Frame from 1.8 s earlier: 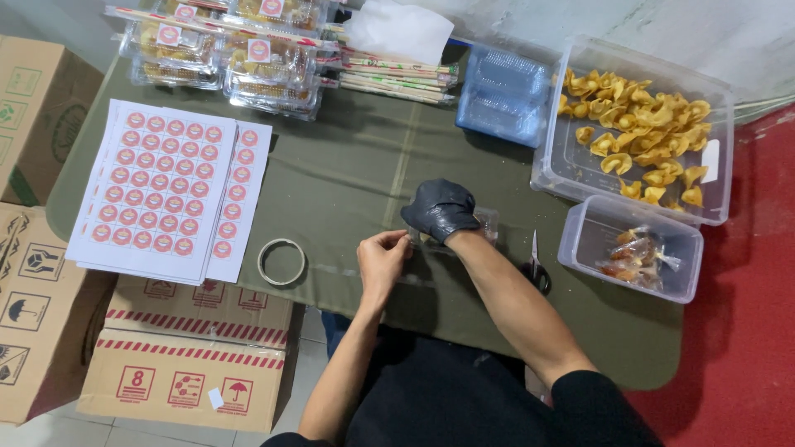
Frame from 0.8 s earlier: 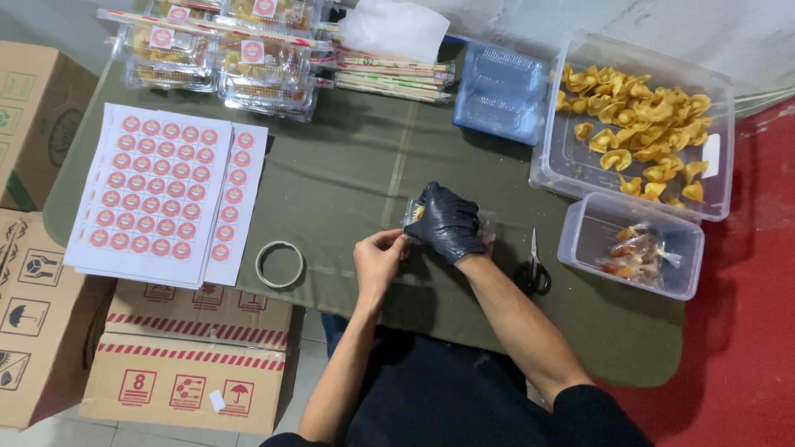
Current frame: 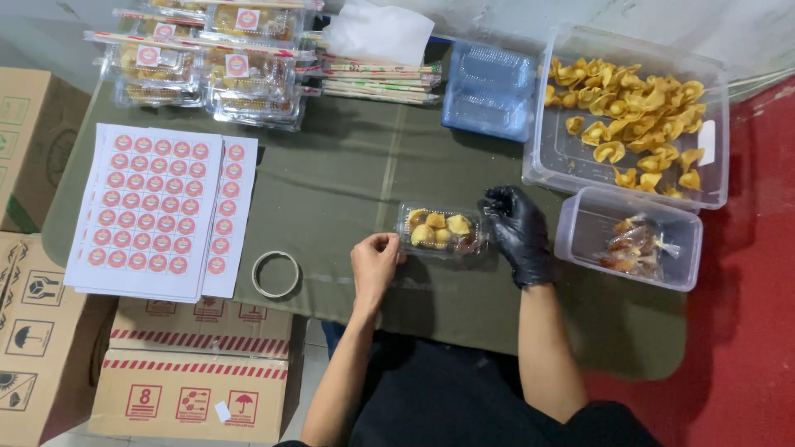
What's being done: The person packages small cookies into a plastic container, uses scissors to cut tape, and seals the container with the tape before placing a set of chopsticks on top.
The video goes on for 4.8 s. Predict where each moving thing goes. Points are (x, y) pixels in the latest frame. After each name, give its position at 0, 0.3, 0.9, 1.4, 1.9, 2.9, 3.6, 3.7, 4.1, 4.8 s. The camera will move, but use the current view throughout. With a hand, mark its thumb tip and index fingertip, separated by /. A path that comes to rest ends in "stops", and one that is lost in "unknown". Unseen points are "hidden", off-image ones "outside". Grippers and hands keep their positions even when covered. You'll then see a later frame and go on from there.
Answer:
right hand: (481, 202)/(489, 192) (492, 242)/(493, 241) (482, 248)/(486, 246) (488, 247)/(487, 245) (486, 248)/(484, 248) (497, 237)/(501, 237) (486, 240)/(486, 234) (487, 239)/(485, 236) (487, 238)/(489, 234) (482, 252)/(484, 247)

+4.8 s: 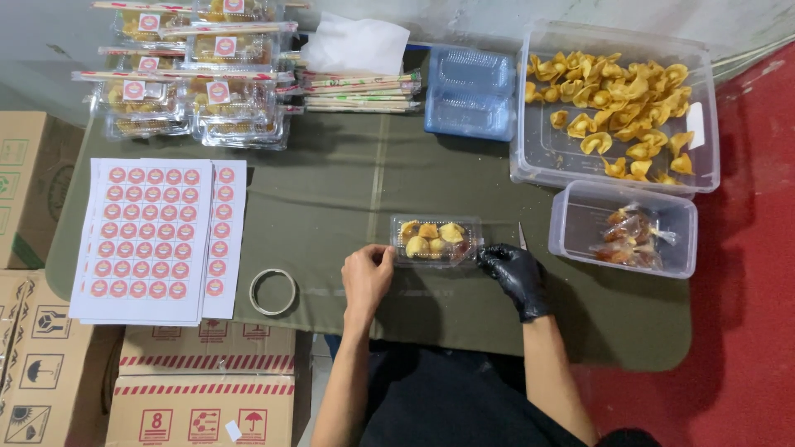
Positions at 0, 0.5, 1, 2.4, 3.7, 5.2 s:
wrapped chopsticks with green print: hidden hidden hidden hidden (344, 88) (443, 282)
left hand: (392, 249)/(392, 253) (386, 246)/(387, 249) (389, 240)/(389, 241) (341, 241)/(341, 234) (321, 365)/(325, 370) (475, 307)/(472, 300)
right hand: (476, 254)/(478, 248) (478, 249)/(481, 247) (481, 240)/(485, 237) (505, 246)/(505, 237) (395, 89)/(385, 87) (480, 310)/(483, 324)

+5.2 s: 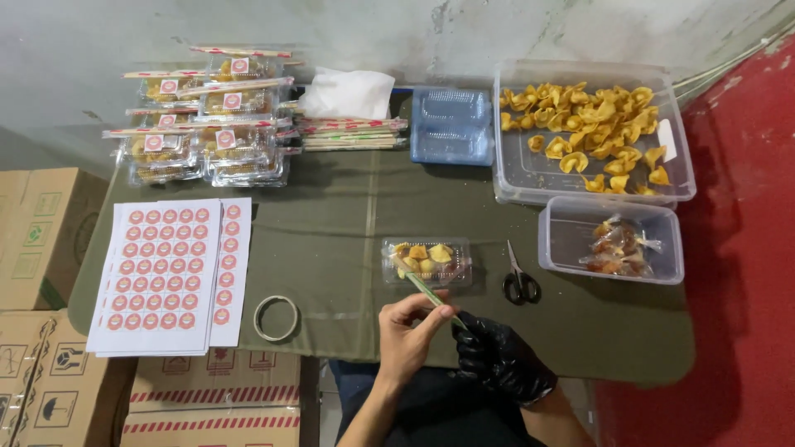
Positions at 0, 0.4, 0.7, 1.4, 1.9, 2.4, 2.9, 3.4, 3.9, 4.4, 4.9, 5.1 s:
wrapped chopsticks with green print: (430, 294) (430, 285) (422, 284) (416, 276) (420, 276) (432, 246) stops
left hand: (452, 309)/(451, 304) (448, 305)/(449, 296) (438, 293)/(436, 296) (423, 279)/(429, 278) (380, 261)/(376, 256) (379, 239)/(371, 239) (368, 240)/(357, 237) (434, 320)/(431, 305) (437, 324)/(429, 314) (437, 322)/(434, 310) (437, 321)/(435, 317) (438, 320)/(435, 317)
right hand: (467, 319)/(470, 333) (453, 320)/(477, 337) (448, 317)/(462, 336) (442, 309)/(451, 325) (459, 273)/(461, 268) (466, 235)/(475, 227) (483, 235)/(487, 228) (503, 277)/(516, 280) (467, 310)/(473, 291) stops

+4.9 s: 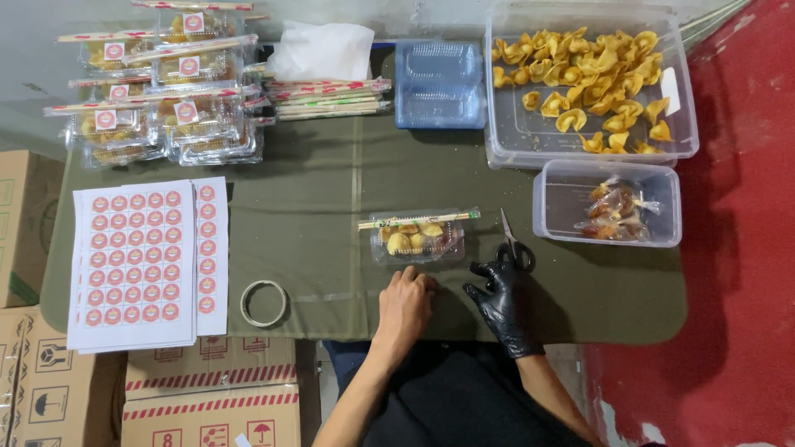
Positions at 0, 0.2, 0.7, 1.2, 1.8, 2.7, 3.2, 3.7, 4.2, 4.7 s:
strip of clear tape: hidden hidden hidden hidden (429, 284) (394, 299) (390, 304) (404, 307) stops
left hand: (432, 297)/(429, 293) (432, 296)/(429, 293) (437, 292)/(433, 291) (443, 294)/(436, 289) (435, 283)/(429, 283) (382, 298)/(371, 302) (416, 322)/(399, 327) (411, 318)/(401, 292) (404, 319)/(403, 297) (405, 314)/(394, 306)
right hand: (462, 288)/(469, 270) (462, 288)/(468, 271) (461, 287)/(467, 270) (462, 283)/(467, 263) (461, 286)/(467, 268) (420, 307)/(416, 289) (413, 317)/(414, 301) (417, 317)/(424, 307) (425, 308)/(429, 291) (420, 299)/(416, 273)

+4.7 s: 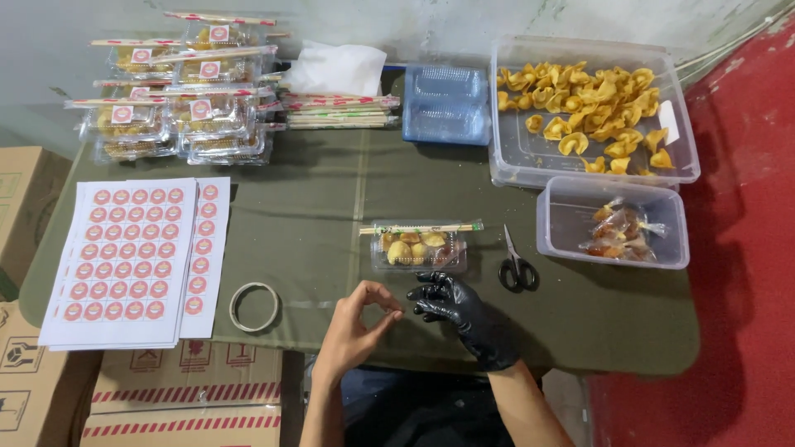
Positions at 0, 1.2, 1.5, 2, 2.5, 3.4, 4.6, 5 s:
black-handled scissors: (514, 261) (514, 261) (514, 261) (514, 261) (514, 258) (502, 299) (417, 332) (418, 330)
strip of clear tape: (400, 305) (403, 288) (405, 289) (391, 290) (384, 290) (380, 293) (386, 302) (386, 302)
left hand: (402, 313)/(390, 304) (399, 301)/(396, 293) (402, 298)/(399, 298) (393, 297)/(400, 289) (386, 298)/(394, 283) (379, 300)/(391, 282) (385, 315)/(398, 287) (386, 316)/(397, 288)
right hand: (419, 301)/(415, 277) (411, 295)/(414, 272) (412, 295)/(415, 268) (467, 279)/(474, 255) (497, 262)/(509, 257) (498, 320)/(497, 291) (412, 339)/(406, 314) (415, 339)/(412, 317)

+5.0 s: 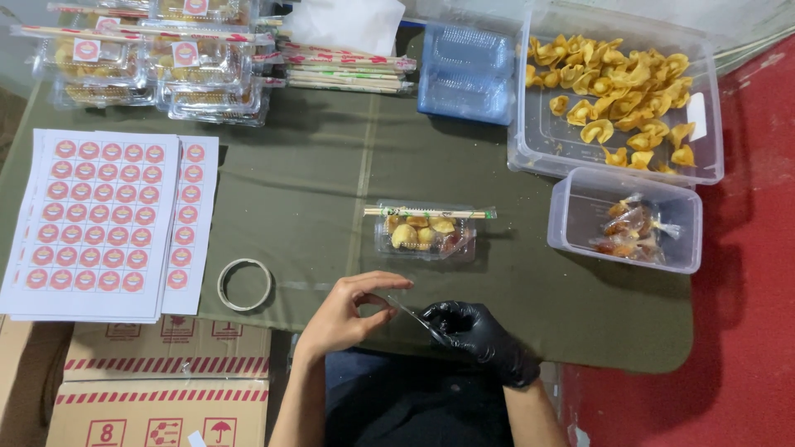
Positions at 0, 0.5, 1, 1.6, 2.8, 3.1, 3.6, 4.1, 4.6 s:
black-handled scissors: (422, 323) (530, 263) (525, 254) stops
strip of clear tape: (397, 298) (400, 275) (399, 270) (403, 299) (438, 257) (438, 244) (425, 198) stops
left hand: (397, 313)/(410, 284) (390, 297)/(406, 267) (383, 299)/(406, 267) (397, 308)/(417, 277) (438, 268)/(431, 253) (438, 261)/(428, 247) (414, 210)/(417, 203) (412, 215)/(417, 206) (430, 213)/(428, 202)
right hand: (424, 336)/(420, 311) (515, 275)/(532, 266) (456, 289)/(461, 278) (402, 311)/(411, 295) (444, 263)/(451, 224) (445, 252)/(449, 224) (432, 197)/(430, 163) (424, 193)/(424, 161) (424, 194)/(423, 163)

